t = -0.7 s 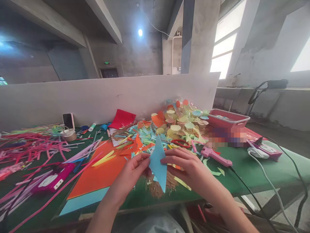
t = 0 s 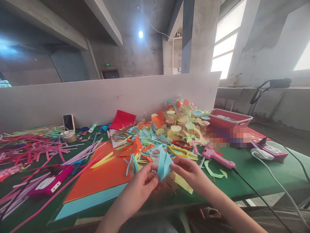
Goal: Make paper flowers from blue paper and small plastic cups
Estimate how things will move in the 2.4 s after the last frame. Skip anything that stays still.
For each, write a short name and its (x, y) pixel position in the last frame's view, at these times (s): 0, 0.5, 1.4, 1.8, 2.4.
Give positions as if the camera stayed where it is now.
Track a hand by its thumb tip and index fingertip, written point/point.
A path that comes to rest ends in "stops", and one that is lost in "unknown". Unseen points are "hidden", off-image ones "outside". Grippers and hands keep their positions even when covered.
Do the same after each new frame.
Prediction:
folded light blue paper: (164, 166) (165, 168) (169, 175) (170, 175) (173, 167)
left hand: (161, 175)/(161, 175) (171, 178)/(168, 167) (171, 182)/(173, 180) (173, 180)/(172, 187) (178, 174)/(173, 186)
right hand: (170, 164)/(173, 172) (169, 162)/(171, 169) (169, 166)/(173, 176) (172, 164)/(178, 176) (176, 165)/(177, 172)

